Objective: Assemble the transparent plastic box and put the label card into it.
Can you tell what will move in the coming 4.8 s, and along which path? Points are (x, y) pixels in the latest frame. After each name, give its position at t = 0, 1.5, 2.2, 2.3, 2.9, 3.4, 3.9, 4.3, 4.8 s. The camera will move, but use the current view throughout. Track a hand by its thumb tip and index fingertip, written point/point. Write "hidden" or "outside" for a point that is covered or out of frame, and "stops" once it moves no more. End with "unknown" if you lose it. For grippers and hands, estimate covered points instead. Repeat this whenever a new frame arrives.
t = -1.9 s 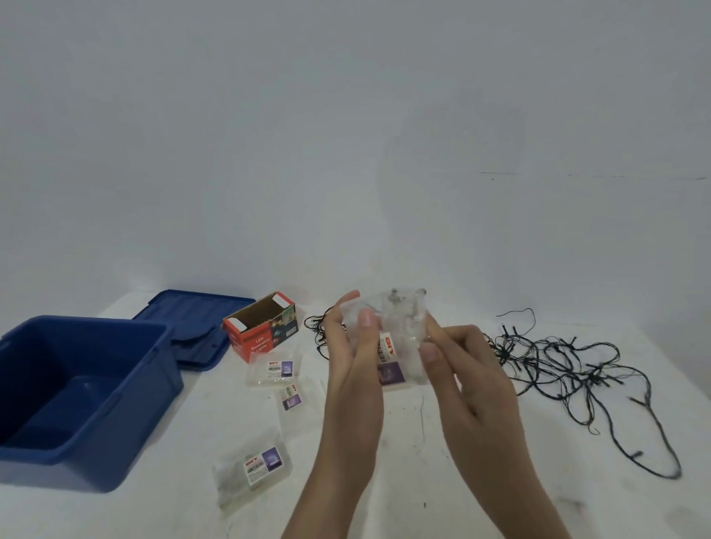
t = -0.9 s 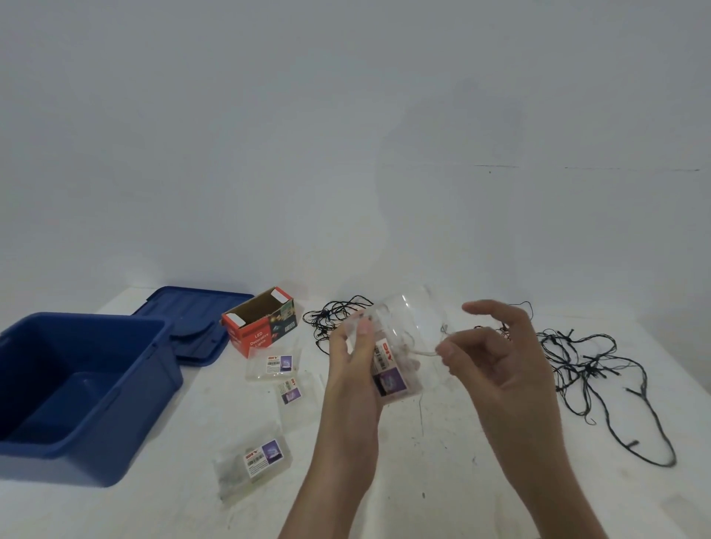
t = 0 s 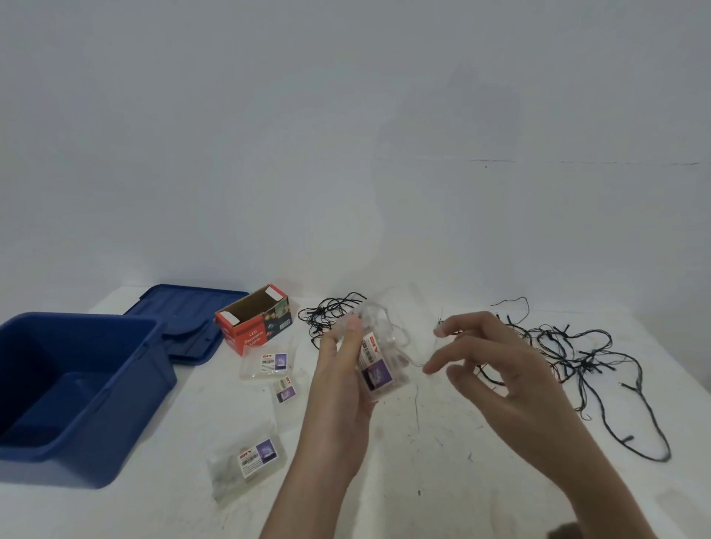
clear plastic box with purple label: (378, 358) (388, 363) (381, 354) (380, 354) (374, 353) (362, 347) (367, 350) (310, 378) (223, 412)
wire fairy lights with clear battery pack: (381, 356) (391, 362) (385, 356) (383, 356) (377, 355) (367, 350) hidden hidden hidden
left hand: (367, 312)/(377, 305) (378, 313)/(385, 309) (369, 305)/(376, 301) (367, 304)/(372, 301) (359, 304)/(363, 296) (347, 300)/(352, 292) (379, 371)/(343, 286) (322, 402)/(320, 343) (225, 423)/(216, 389)
right hand: (440, 371)/(421, 377) (453, 352)/(411, 297) (442, 339)/(424, 315) (438, 343)/(421, 318) (426, 343)/(412, 321) (418, 351)/(383, 314) (379, 388)/(380, 290) (325, 400)/(314, 316) (293, 422)/(281, 363)

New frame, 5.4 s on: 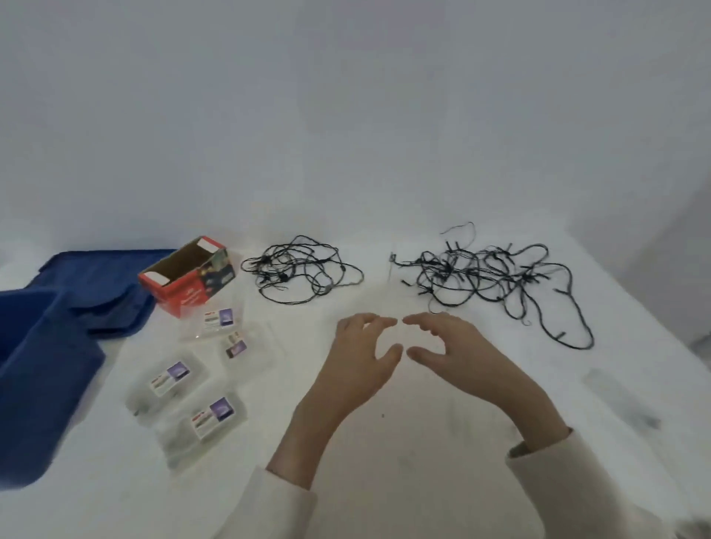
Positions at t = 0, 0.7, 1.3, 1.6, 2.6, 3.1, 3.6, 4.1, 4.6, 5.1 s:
wire fairy lights with clear battery pack: hidden (483, 370) (363, 236) (334, 161) (362, 190) (393, 225) (409, 192) (406, 192) (389, 253) (409, 196)
left hand: (401, 340)/(396, 311) (491, 382)/(485, 363) (306, 257)/(333, 247) (326, 240)/(359, 243) (356, 254)/(373, 252) (354, 220)/(363, 235) (364, 252)/(385, 245) (380, 250)/(397, 233) (347, 254)/(372, 257) (379, 274)/(401, 255)
right hand: (405, 344)/(397, 313) (473, 343)/(466, 346) (378, 225)/(355, 236) (356, 188)/(359, 160) (392, 209)/(387, 178) (391, 235)/(382, 209) (440, 190)/(394, 179) (421, 207)/(429, 177) (439, 249)/(399, 214) (430, 207)/(438, 174)

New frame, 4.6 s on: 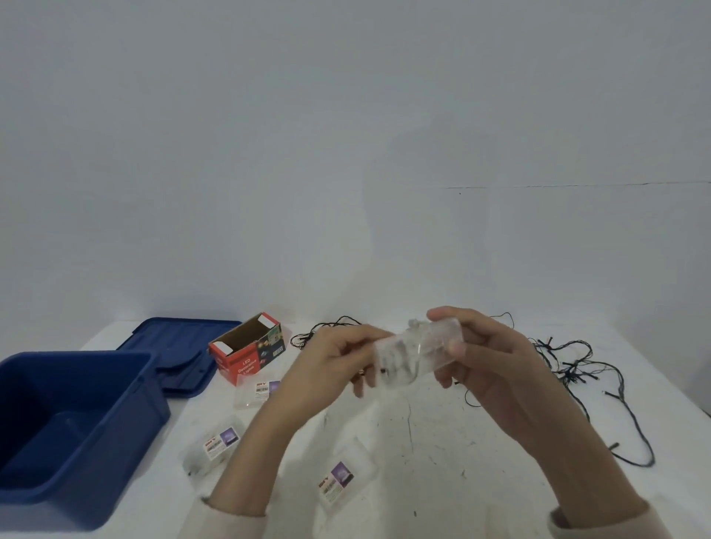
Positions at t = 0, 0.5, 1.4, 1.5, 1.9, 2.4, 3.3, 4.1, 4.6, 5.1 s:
clear plastic box with purple label: (343, 475) (343, 475) (343, 475) (343, 475) (343, 475) (343, 475) (343, 475) (349, 461) (352, 444) (360, 390)
wire fairy lights with clear battery pack: (417, 351) (435, 304) (401, 350) (400, 340) (409, 335) (399, 375) (369, 412) (403, 389) (375, 396) (391, 356)
left hand: (383, 347)/(404, 352) (409, 367)/(429, 351) (390, 372)/(402, 361) (394, 366)/(410, 364) (394, 374)/(393, 391) (391, 359)/(390, 361) (371, 394)/(363, 364) (331, 449)/(343, 399) (365, 447)/(343, 391) (338, 357)/(354, 349)
right hand: (452, 357)/(425, 322) (453, 314)/(459, 289) (424, 362)/(407, 336) (425, 347)/(410, 331) (425, 340)/(425, 318) (411, 378)/(402, 350) (366, 414)/(354, 395) (411, 392)/(405, 381) (386, 400)/(374, 391) (397, 362)/(401, 349)

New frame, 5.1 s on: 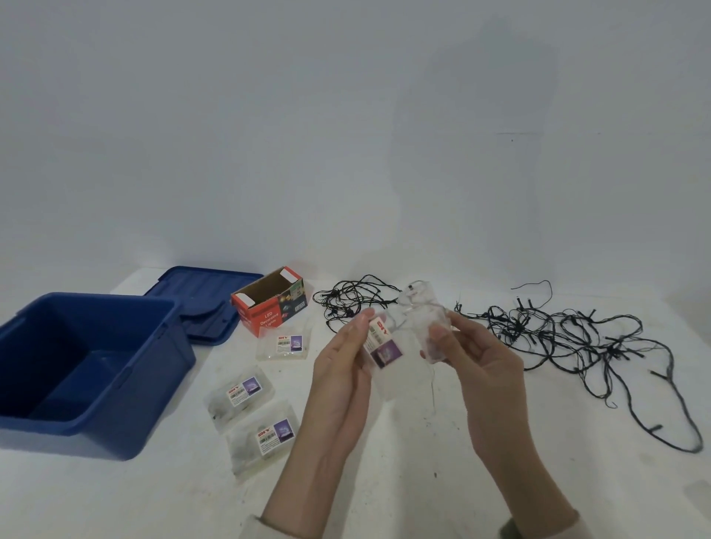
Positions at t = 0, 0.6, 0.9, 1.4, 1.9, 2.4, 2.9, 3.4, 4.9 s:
clear plastic box with purple label: (389, 353) (388, 340) (389, 345) (398, 349) (399, 350) (400, 350) (396, 345) (421, 340) (402, 351)
wire fairy lights with clear battery pack: (425, 320) (401, 329) (396, 345) (400, 360) (399, 365) (402, 368) (396, 362) hidden hidden
left hand: (367, 317)/(382, 309) (361, 290)/(384, 285) (375, 289)/(401, 290) (385, 296)/(406, 302) (383, 291)/(396, 298) (384, 291)/(395, 297) (370, 287)/(388, 286) (425, 341)/(397, 279) (418, 390)/(411, 324)
right hand: (433, 326)/(437, 312) (409, 331)/(411, 317) (420, 338)/(392, 351) (445, 342)/(442, 313) (450, 343)/(436, 313) (450, 343)/(427, 320) (438, 354)/(413, 303) (425, 377)/(437, 285) (420, 376)/(421, 285)

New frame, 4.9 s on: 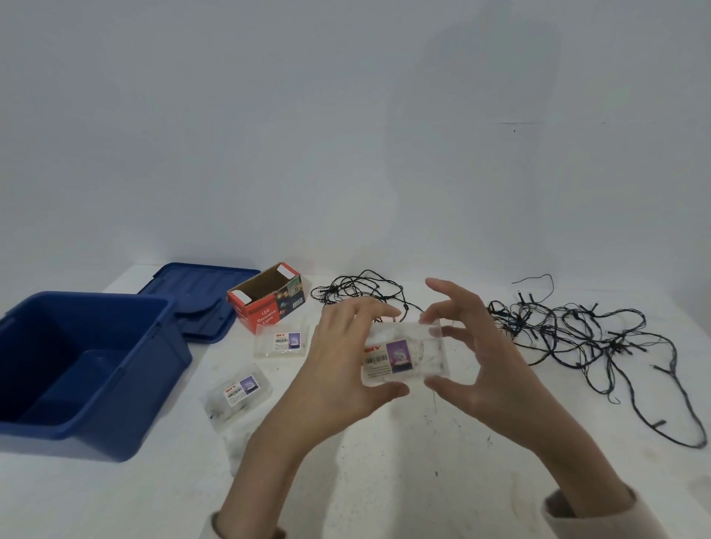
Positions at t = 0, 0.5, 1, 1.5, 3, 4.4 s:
clear plastic box with purple label: (402, 355) (342, 371) (333, 377) (324, 383) stops
left hand: (418, 390)/(411, 323) (346, 387)/(346, 338) (351, 392)/(346, 337) (635, 476)/(634, 439) (651, 345)/(613, 342) (595, 297)/(618, 316)
right hand: (421, 376)/(421, 283) (373, 406)/(365, 331) (379, 404)/(371, 366) (678, 478)/(691, 433) (627, 337)/(614, 317) outside/(676, 290)

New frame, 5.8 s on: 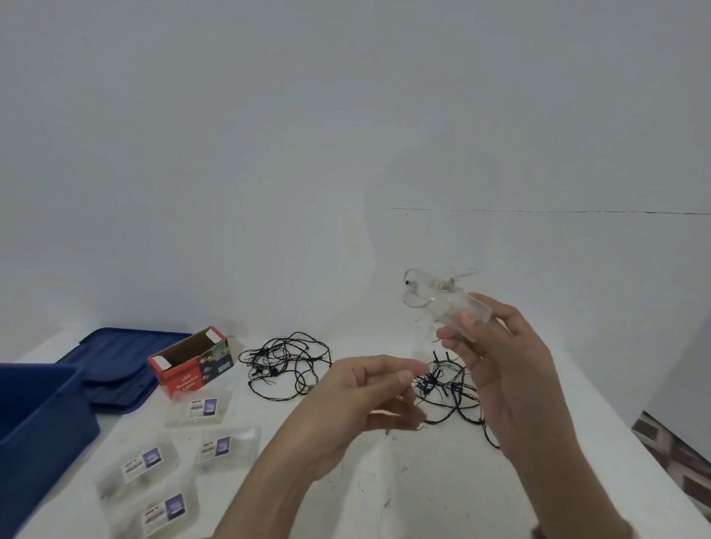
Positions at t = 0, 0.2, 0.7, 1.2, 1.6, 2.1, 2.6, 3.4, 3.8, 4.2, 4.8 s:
wire fairy lights with clear battery pack: (444, 300) (441, 311) (402, 391) (426, 326) (440, 321) (414, 350) (412, 433) (422, 368) (387, 469) (405, 371) (378, 442)
left hand: (415, 377)/(429, 371) (406, 370)/(413, 364) (371, 383)/(389, 387) (426, 513)/outside (442, 493)/(447, 524) (417, 538)/outside (299, 472)/(312, 500) (368, 460)/(389, 441) (367, 382)/(376, 391) (391, 427)/(395, 385) (371, 403)/(374, 407)
right hand: (464, 314)/(467, 296) (446, 321)/(458, 307) (423, 392)/(410, 370) (440, 337)/(445, 318) (452, 329)/(459, 309) (429, 364)/(436, 343) (422, 428)/(401, 410) (424, 378)/(436, 360) (410, 479)/(399, 438) (422, 386)/(427, 360) (393, 441)/(380, 414)

